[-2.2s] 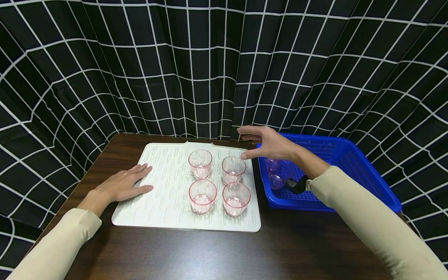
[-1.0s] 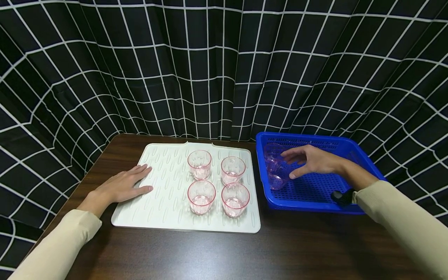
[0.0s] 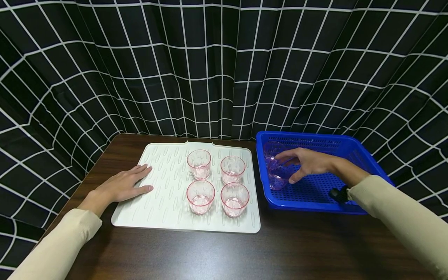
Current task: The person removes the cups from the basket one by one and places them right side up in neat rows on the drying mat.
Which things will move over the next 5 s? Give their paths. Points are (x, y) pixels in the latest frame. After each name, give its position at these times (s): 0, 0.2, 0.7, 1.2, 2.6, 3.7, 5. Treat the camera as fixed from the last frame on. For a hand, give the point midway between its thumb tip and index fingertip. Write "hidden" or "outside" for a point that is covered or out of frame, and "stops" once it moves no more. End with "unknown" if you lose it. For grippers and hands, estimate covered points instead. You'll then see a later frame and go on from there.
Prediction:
clear pink plastic cup: (279, 174) (278, 174) (280, 171) (280, 150) (197, 152) (159, 187) (161, 189)
right hand: (286, 169) (284, 170) (289, 165) (291, 142) (201, 146) (161, 181) (215, 145)

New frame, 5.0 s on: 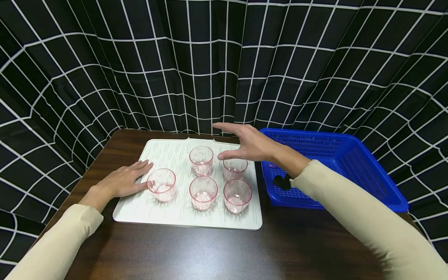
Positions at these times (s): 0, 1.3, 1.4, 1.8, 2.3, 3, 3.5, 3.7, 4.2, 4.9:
clear pink plastic cup: (276, 153) (276, 153) (276, 153) (276, 154) (277, 153) (277, 132) (255, 126) (242, 127) (212, 134) (175, 144)
right hand: (219, 141) (283, 148) (283, 148) (283, 147) (287, 145) (288, 122) (265, 118) (253, 120) (221, 127) (183, 138)

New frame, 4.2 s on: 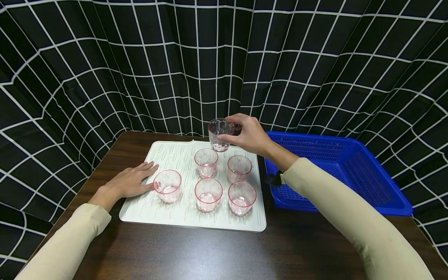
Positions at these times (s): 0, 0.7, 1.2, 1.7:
clear pink plastic cup: (221, 135) (185, 145) (177, 153) (176, 157)
right hand: (226, 129) (189, 139) (180, 150) (180, 151)

